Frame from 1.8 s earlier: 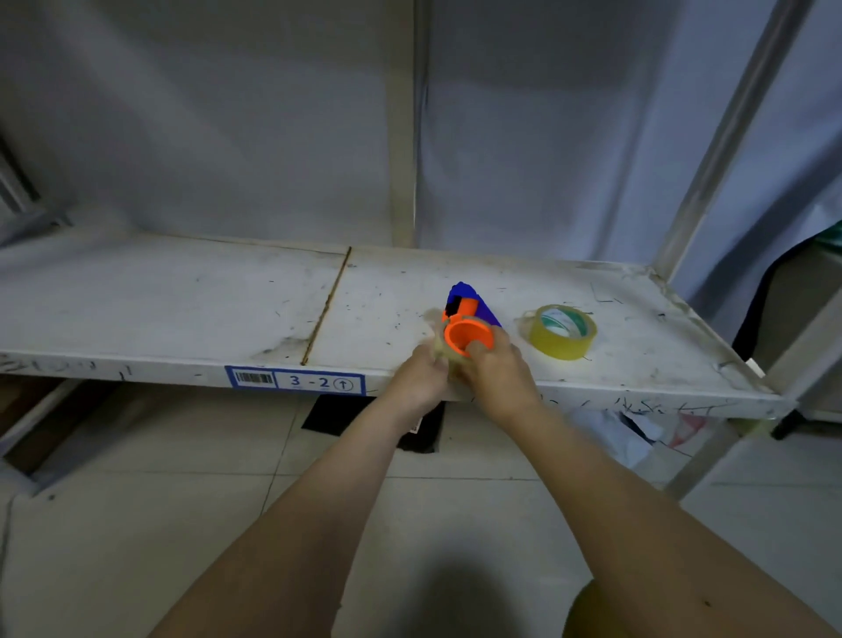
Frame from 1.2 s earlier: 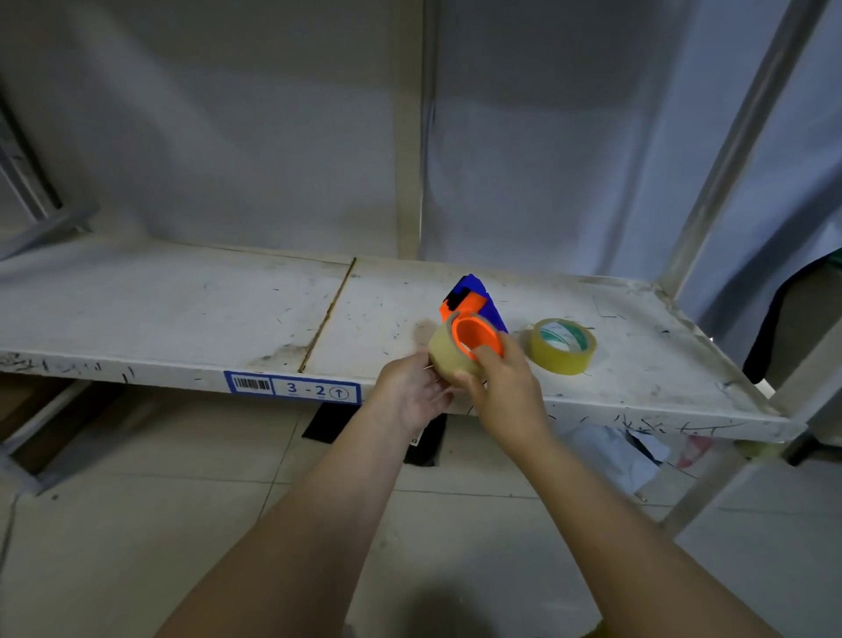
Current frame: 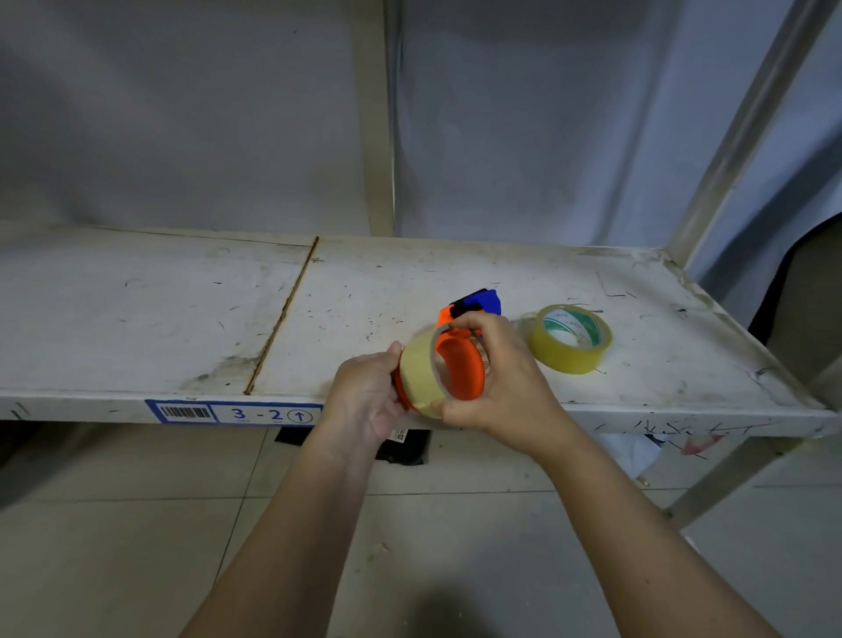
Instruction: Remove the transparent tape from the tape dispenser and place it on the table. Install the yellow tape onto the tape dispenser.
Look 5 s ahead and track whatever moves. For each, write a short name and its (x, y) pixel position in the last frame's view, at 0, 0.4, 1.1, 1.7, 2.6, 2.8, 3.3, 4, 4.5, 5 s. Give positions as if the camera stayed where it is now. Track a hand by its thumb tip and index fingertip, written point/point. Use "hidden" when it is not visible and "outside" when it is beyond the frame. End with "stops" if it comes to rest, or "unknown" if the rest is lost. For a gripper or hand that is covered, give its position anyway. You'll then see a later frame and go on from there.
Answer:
orange and blue tape dispenser: (454, 349) (461, 340) (421, 345) (394, 330) (416, 336) (402, 352) (402, 352) (402, 352) (388, 359) (383, 353)
transparent tape roll: (438, 371) (440, 377) (437, 361) (480, 332) stops
yellow tape roll: (570, 338) (570, 338) (570, 338) (570, 338) (574, 332) (571, 291) (458, 326) (476, 313) (399, 308) (426, 298)
left hand: (400, 346)/(416, 353) (412, 332)/(437, 340) (370, 336)/(393, 348) (342, 349)/(355, 350) (368, 332)/(359, 302) (448, 302)/(437, 276) (418, 262)/(435, 262) (379, 233)/(334, 231) (378, 358)/(362, 370) (345, 346)/(370, 353)
right hand: (433, 407)/(450, 323) (422, 390)/(453, 337) (436, 392)/(454, 310) (461, 352)/(505, 309) (580, 348)/(584, 347) (562, 313)/(573, 327) (456, 367)/(478, 362) (481, 331)/(494, 340) (409, 335)/(412, 340) (430, 319)/(427, 337)

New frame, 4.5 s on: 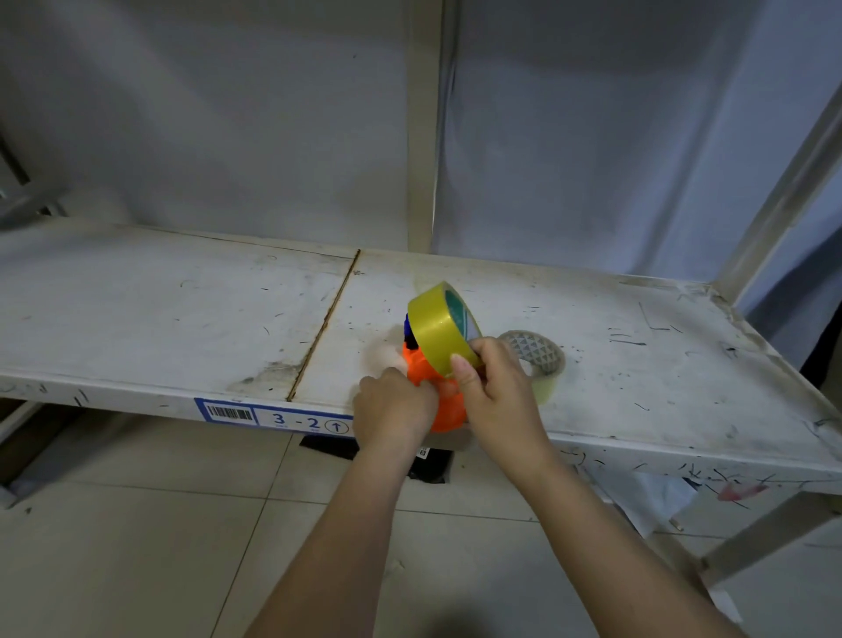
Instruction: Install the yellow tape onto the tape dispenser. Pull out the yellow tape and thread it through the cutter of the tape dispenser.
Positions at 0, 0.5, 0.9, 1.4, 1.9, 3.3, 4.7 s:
orange and blue tape dispenser: (433, 380) (431, 374) (413, 323) (410, 308) (424, 301) (492, 373) (503, 379)
yellow tape roll: (443, 329) (469, 321) (462, 322) (454, 330) (443, 346) (461, 396) (472, 385)
left hand: (417, 376)/(399, 386) (388, 361)/(410, 370) (391, 339)/(408, 332) (386, 323)/(411, 318) (399, 324)/(434, 326) (473, 360)/(481, 374) (495, 401)/(471, 346)
right hand: (453, 356)/(455, 362) (478, 343)/(471, 360) (476, 353)/(474, 353) (465, 355)/(458, 379) (454, 375)/(482, 325) (501, 358)/(522, 341) (575, 326)/(572, 341)

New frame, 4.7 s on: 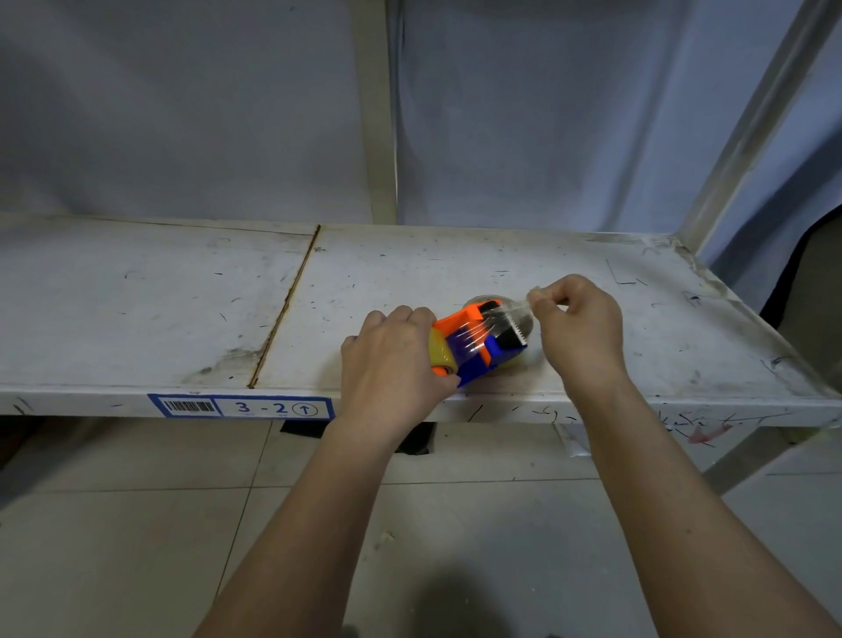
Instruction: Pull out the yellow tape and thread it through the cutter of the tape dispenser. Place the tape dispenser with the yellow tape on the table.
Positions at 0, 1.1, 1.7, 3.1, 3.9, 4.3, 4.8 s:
orange and blue tape dispenser: (463, 345) (460, 343) (461, 344) (453, 336) (452, 332) (439, 332) (426, 330)
yellow tape roll: (434, 354) (427, 357) (428, 354) (424, 366) (446, 377) (437, 375) (428, 372)
left hand: (462, 368)/(434, 314) (458, 370)/(429, 320) (459, 371)/(431, 316) (458, 355)/(427, 306) (441, 336)/(447, 326) (433, 332)/(441, 332) (421, 323)/(424, 329)
right hand: (539, 285)/(536, 301) (559, 284)/(557, 284) (545, 290)/(565, 286) (545, 306)/(544, 307) (518, 299)/(518, 286) (485, 316)/(481, 317) (441, 330)/(457, 284)

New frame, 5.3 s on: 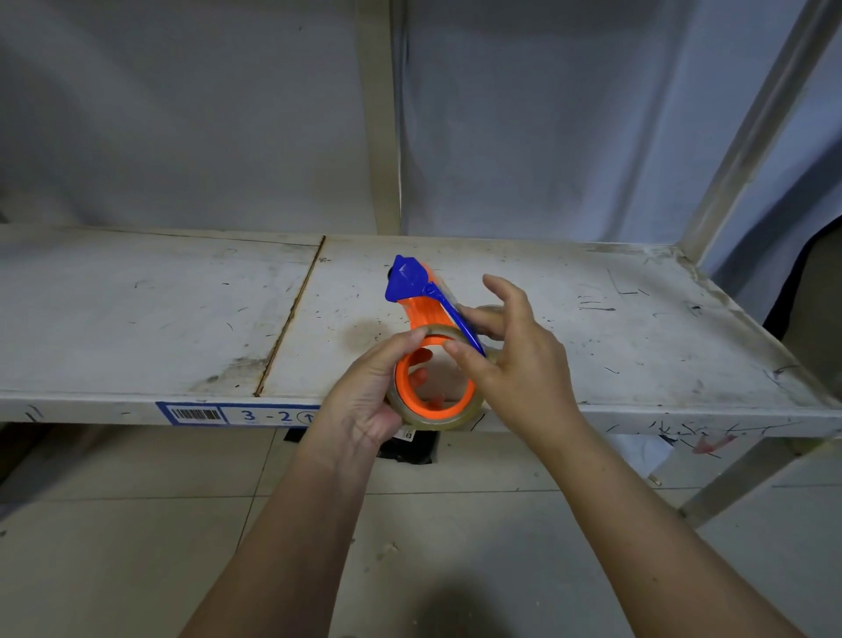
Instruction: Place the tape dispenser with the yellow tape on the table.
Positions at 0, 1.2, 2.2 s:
orange and blue tape dispenser: (432, 339) (399, 328) (415, 324)
yellow tape roll: (437, 379) (390, 354) (406, 346)
left hand: (427, 331)/(430, 336) (344, 322)/(361, 328) (391, 339)/(366, 315)
right hand: (439, 339)/(480, 273) (404, 345)/(415, 356) (428, 347)/(443, 318)

